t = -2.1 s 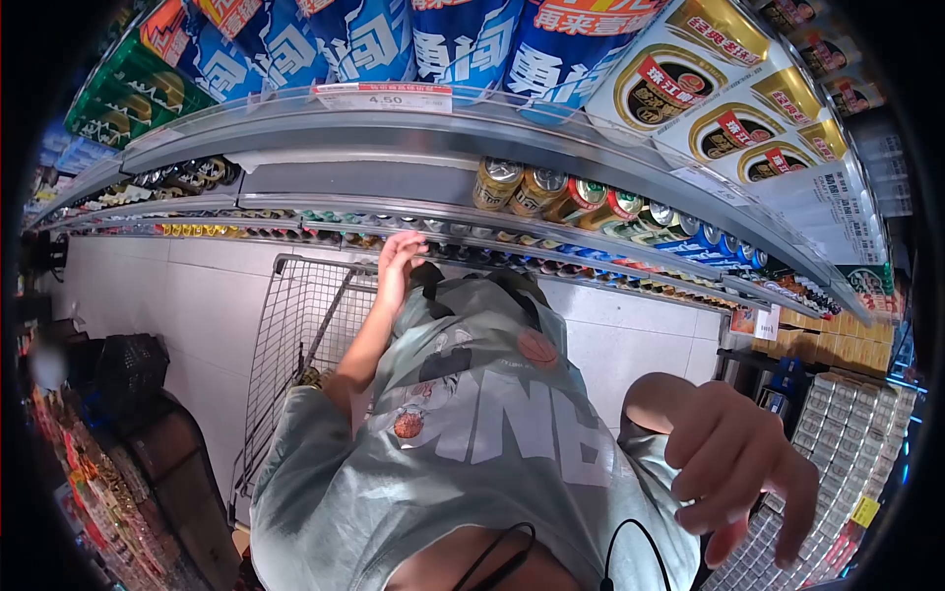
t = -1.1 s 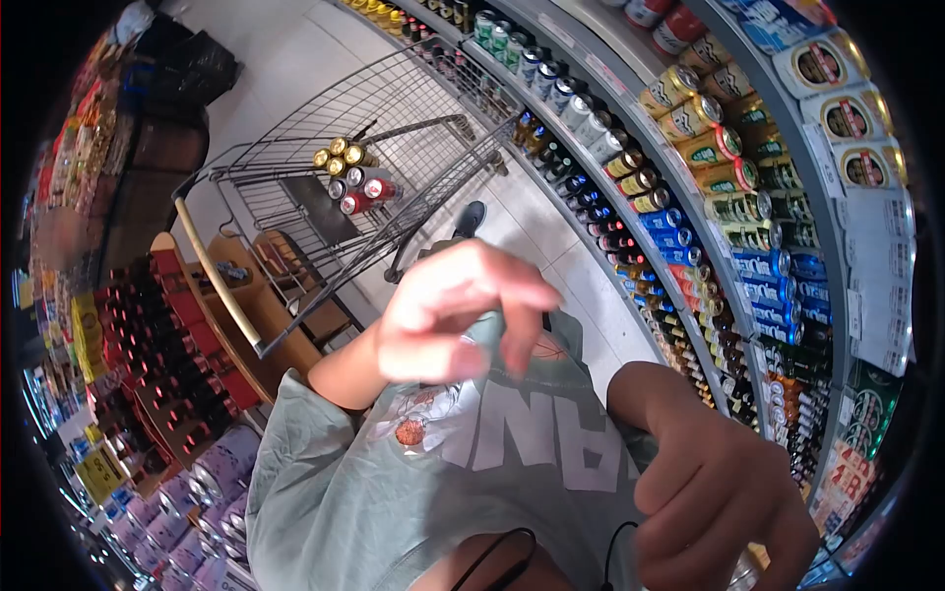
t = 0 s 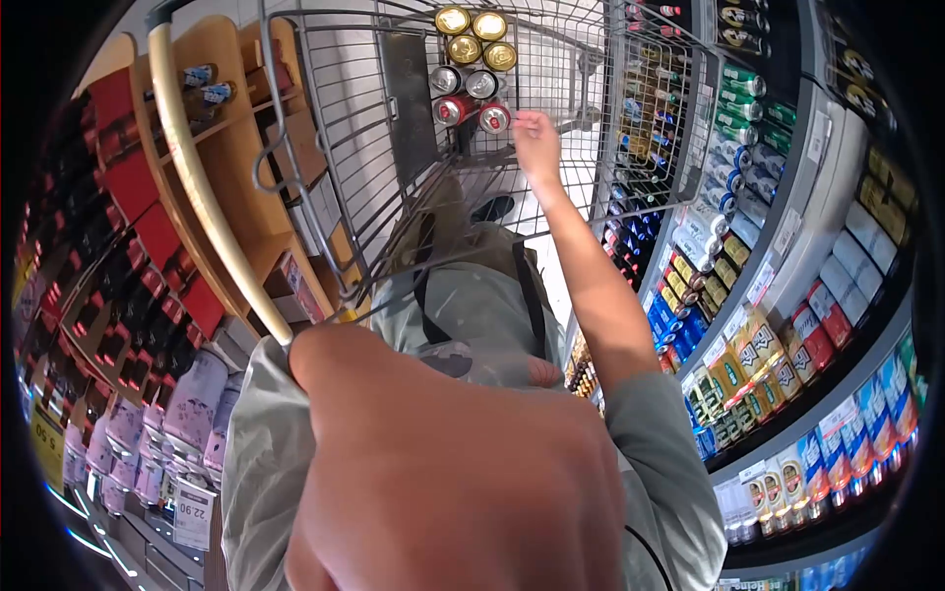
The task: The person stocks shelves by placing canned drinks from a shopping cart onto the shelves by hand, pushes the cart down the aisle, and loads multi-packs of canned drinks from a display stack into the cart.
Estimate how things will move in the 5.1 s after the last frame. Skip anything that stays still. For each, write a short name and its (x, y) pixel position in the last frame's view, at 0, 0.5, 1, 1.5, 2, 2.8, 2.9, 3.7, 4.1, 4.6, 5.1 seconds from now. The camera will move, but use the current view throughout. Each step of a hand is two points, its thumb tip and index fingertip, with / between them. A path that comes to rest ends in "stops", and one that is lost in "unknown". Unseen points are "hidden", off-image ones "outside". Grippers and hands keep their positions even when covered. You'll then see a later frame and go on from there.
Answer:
red beer can: (453, 109) (453, 109) (451, 110) (545, 159) (721, 321) (805, 324) (804, 319) (791, 310) (791, 308) stops
red beer can: (495, 118) (487, 117) (543, 137) (655, 249) (675, 388) (790, 357) (791, 349) (779, 320) stops
left hand: outside (454, 112)/(450, 116) (463, 93)/(456, 105) (548, 169)/(529, 158) (728, 339)/(730, 302) (813, 345)/(823, 322) (813, 341)/(825, 319) (815, 316)/(814, 309) (813, 314)/(815, 306) (820, 310)/(816, 305) (816, 313)/(810, 299)
right hand: (510, 125)/(512, 115) (480, 128)/(498, 97) (537, 145)/(568, 140) (658, 290)/(684, 287) (669, 426)/(691, 411) (785, 383)/(805, 373) (789, 374)/(810, 361) (785, 339)/(806, 333) (789, 353)/(803, 344) (792, 348)/(804, 335) (794, 346)/(802, 343)

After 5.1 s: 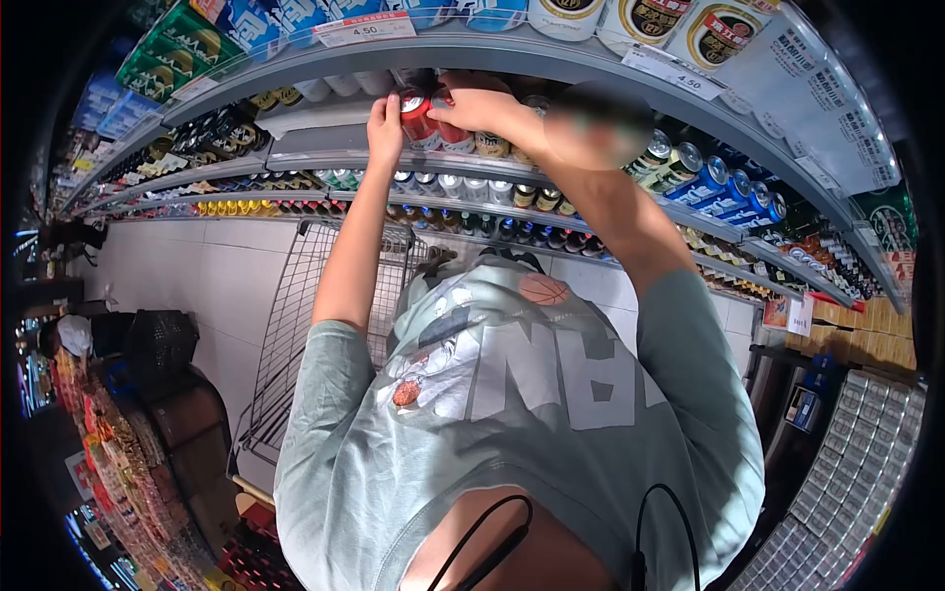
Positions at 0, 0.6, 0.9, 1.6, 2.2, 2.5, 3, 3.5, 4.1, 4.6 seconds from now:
wire shopping cart: (306, 318) (306, 318) (333, 346) (317, 354) stops
silver-white beer can: (339, 378) (339, 378) (339, 378) (339, 378) (339, 378) (332, 371) (341, 373) (353, 368) (309, 328) (294, 201)
silver-white beer can: (345, 358) (345, 358) (345, 358) (345, 358) (345, 358) (345, 358) (346, 353) (356, 328) (336, 285) (390, 181)
left hand: (393, 95)/(401, 100) (399, 359)/(370, 357) (395, 389)/(390, 394) (360, 383)/(359, 393) (315, 382)/(315, 388) (307, 384)/(290, 380) (308, 379)/(300, 379) (327, 377)/(311, 371) (282, 353)/(267, 348) (276, 222)/(259, 202)
right hand: (426, 116)/(441, 85) (590, 310)/(597, 333) (574, 345)/(583, 359) (434, 358)/(429, 356) (306, 346)/(318, 353) (317, 366)/(316, 350) (312, 371)/(306, 350) (322, 352)/(323, 331) (292, 313)/(285, 281) (336, 226)/(348, 168)

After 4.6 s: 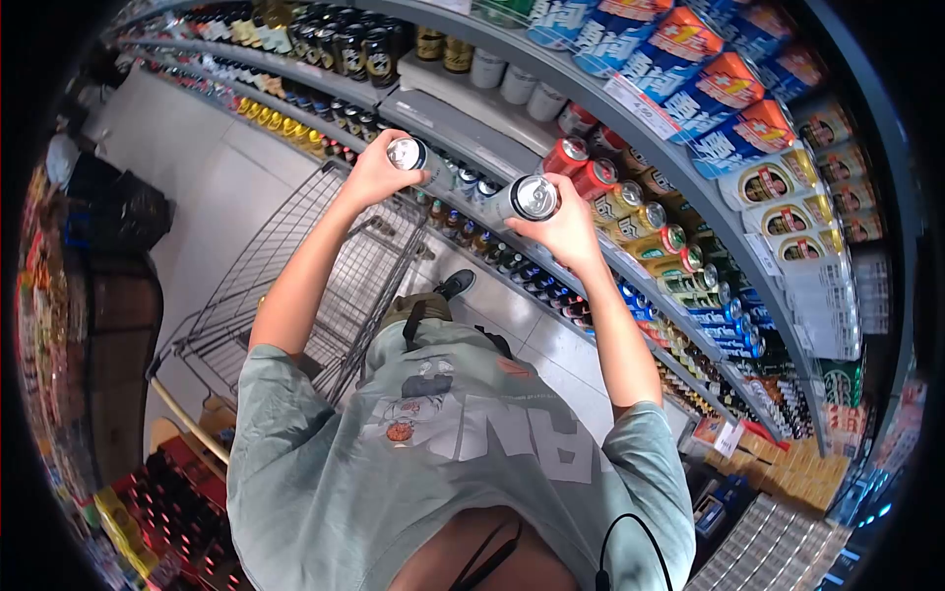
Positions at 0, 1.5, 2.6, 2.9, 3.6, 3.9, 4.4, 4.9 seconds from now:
silver-white beer can: (413, 160) (501, 133) stops
silver-white beer can: (524, 201) (533, 151) stops
left hand: (426, 175)/(408, 143) (520, 118)/(522, 110) (505, 97)/(513, 97) (436, 156)/(442, 156) (389, 349)/(392, 347) (310, 335)/(309, 334) (289, 302)/(281, 321) (286, 301)/(282, 317)
right hand: (513, 224)/(542, 183) (523, 139)/(545, 112) (532, 133)/(551, 105) (578, 198)/(568, 193) (453, 342)/(449, 348) (372, 340)/(369, 338) (296, 299)/(290, 280) (289, 305)/(286, 285)

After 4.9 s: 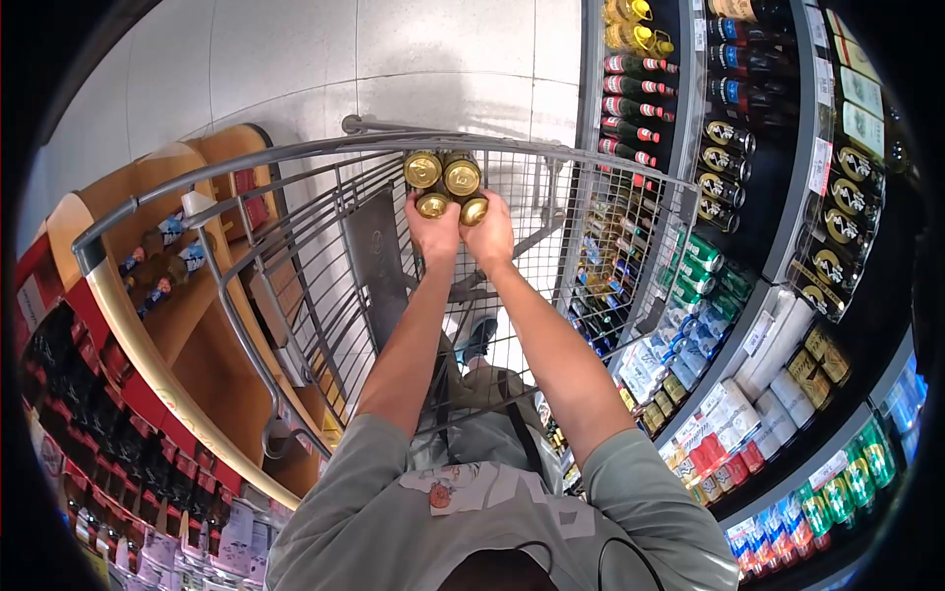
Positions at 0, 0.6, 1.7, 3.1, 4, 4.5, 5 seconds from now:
wire shopping cart: (450, 266) (450, 266) (450, 266) (450, 266) (450, 266) (450, 266) (524, 248)
gold beer can: (431, 207) (469, 277) (759, 457) (772, 405) (771, 391) (772, 375) (770, 374)
gold beer can: (474, 211) (569, 306) (729, 488) (752, 380) (754, 382) (757, 397) (754, 394)
left hand: (455, 203)/(417, 196) (479, 279)/(444, 259) (770, 476)/(773, 443) (783, 419)/(795, 402) (779, 413)/(792, 386) (789, 395)/(787, 359) (556, 371)/(540, 341)
right hand: (461, 223)/(484, 192) (568, 340)/(598, 307) (718, 514)/(744, 500) (765, 403)/(780, 392) (770, 413)/(781, 403) (771, 437)/(783, 425) (654, 474)/(646, 476)

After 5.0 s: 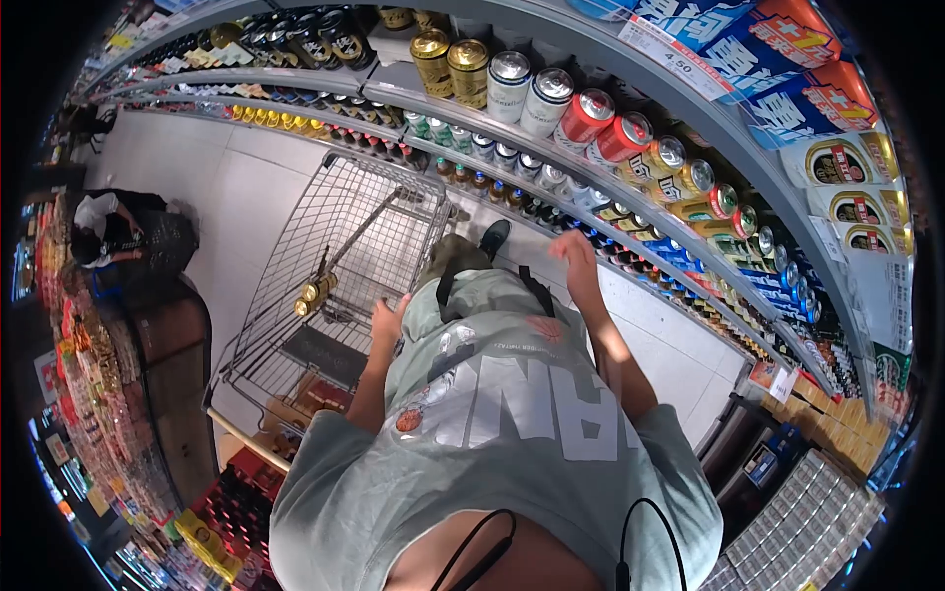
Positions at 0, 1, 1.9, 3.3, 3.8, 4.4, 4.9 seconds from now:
wire shopping cart: (340, 281) (324, 291) (342, 237) stops
gold beer can: (304, 306) (304, 306) (292, 287) (301, 158) (337, 57) (366, 55) (370, 55)
gold beer can: (314, 291) (314, 291) (304, 280) (411, 222) (367, 74) (384, 53) (399, 58)
left hand: (406, 298)/(384, 298) (370, 310)/(372, 319) (284, 296)/(273, 287) (291, 178)/(278, 131) (317, 75)/(340, 30) (348, 63)/(370, 31) (348, 61)/(373, 29)
right hand: (568, 238)/(561, 252) (461, 295)/(455, 305) (289, 291)/(280, 274) (401, 264)/(397, 197) (350, 98)/(334, 55) (370, 69)/(364, 38) (381, 61)/(379, 32)

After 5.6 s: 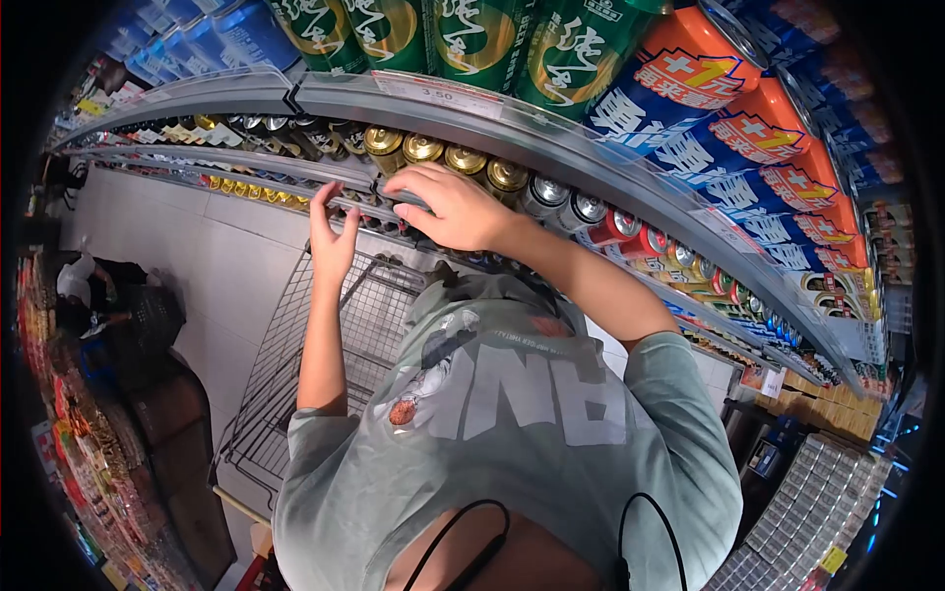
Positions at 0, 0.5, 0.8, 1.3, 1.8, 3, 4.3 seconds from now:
wire shopping cart: (325, 362) (325, 362) (340, 385) (360, 382) (426, 418) (523, 458) (623, 470)
left hand: (357, 209)/(333, 182) (331, 465)/(309, 467) (332, 483)/(317, 494) (317, 486)/(312, 499) (368, 506)/(351, 517) (445, 534)/(426, 529) (551, 509)/(547, 505)
right hand: (402, 211)/(395, 189) (400, 273)/(401, 259) (394, 281)/(400, 258) (425, 285)/(431, 282) (520, 350)/(521, 342) (627, 436)/(629, 434) (671, 473)/(676, 464)

